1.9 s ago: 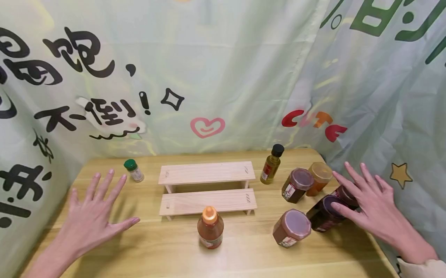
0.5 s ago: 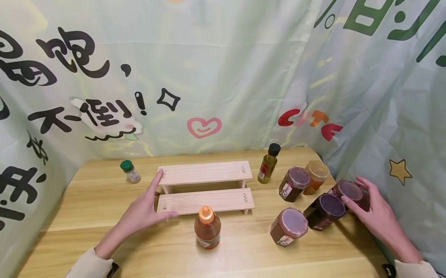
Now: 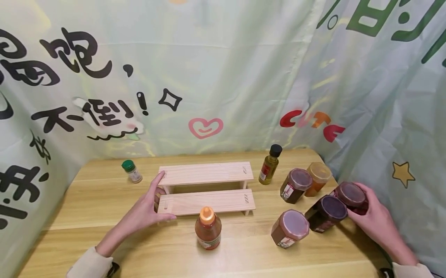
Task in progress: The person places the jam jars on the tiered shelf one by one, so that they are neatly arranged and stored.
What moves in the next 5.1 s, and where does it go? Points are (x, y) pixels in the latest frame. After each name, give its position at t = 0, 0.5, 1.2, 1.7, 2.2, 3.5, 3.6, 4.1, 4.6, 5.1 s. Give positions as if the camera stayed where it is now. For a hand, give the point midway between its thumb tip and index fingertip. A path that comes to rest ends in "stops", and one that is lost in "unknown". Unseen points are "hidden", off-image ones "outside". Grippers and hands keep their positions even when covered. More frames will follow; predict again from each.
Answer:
dark red jam jar: (348, 196) (351, 195) (364, 188) (370, 176) (350, 166) (273, 150) (267, 150) (233, 149) (206, 152) (189, 159)
right hand: (355, 198) (360, 196) (375, 184) (385, 172) (363, 160) (281, 141) (275, 141) (237, 140) (209, 145) (191, 152)

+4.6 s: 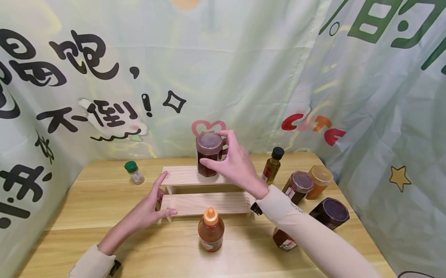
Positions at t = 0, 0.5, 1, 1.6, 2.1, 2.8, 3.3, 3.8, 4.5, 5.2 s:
dark red jam jar: (209, 154) (192, 160) (186, 162) stops
bright red jam jar: (285, 239) (285, 239) (285, 239) (285, 239) (285, 239) (285, 239) (285, 239) (285, 239) (285, 239) (305, 240)
right hand: (213, 147) (195, 153) (189, 158) (189, 156) (200, 152) (233, 155) (259, 172) (280, 191) (295, 218) (297, 229)

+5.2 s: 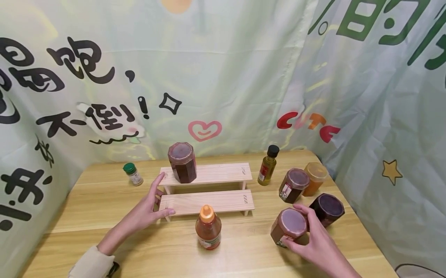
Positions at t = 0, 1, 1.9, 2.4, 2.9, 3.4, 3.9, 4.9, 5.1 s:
bright red jam jar: (289, 228) (289, 227) (274, 207) (265, 191) (253, 178) (240, 169) (231, 162) stops
right hand: (293, 225) (291, 225) (283, 203) (275, 187) (263, 174) (248, 164) (238, 157) (233, 155) (232, 155)

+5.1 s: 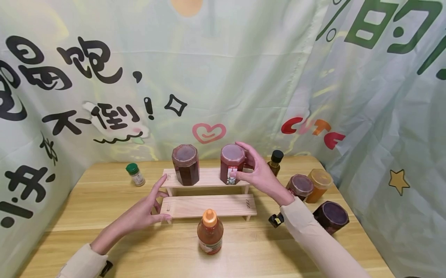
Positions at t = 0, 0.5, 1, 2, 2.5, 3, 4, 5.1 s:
right hand: (237, 158) (239, 160) (245, 162) (280, 174) (307, 188) (331, 199) (335, 211) (336, 218)

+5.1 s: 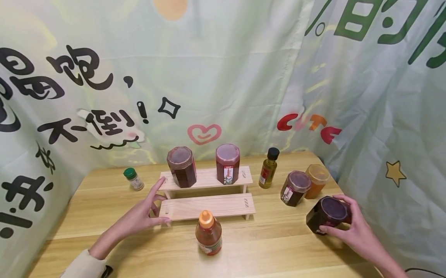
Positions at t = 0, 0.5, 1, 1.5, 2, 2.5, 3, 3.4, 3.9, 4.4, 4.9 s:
dark purple jam jar: (326, 215) (324, 216) (323, 219) (319, 217) (312, 214) (298, 208) (278, 204) (265, 203) (248, 200) (235, 199) (223, 198)
right hand: (334, 213) (333, 213) (333, 213) (329, 212) (321, 210) (307, 204) (287, 198) (274, 197) (256, 196) (240, 195) (227, 194)

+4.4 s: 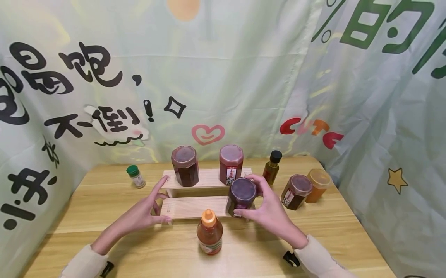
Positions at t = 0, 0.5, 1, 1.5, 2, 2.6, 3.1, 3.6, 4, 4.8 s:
dark purple jam jar: (241, 197) (229, 196) (219, 195) (210, 194) (198, 195) (189, 199) (187, 199) (185, 199) stops
right hand: (243, 196) (230, 194) (220, 193) (210, 193) (199, 194) (189, 197) (188, 198) (186, 198) (186, 197) (186, 194)

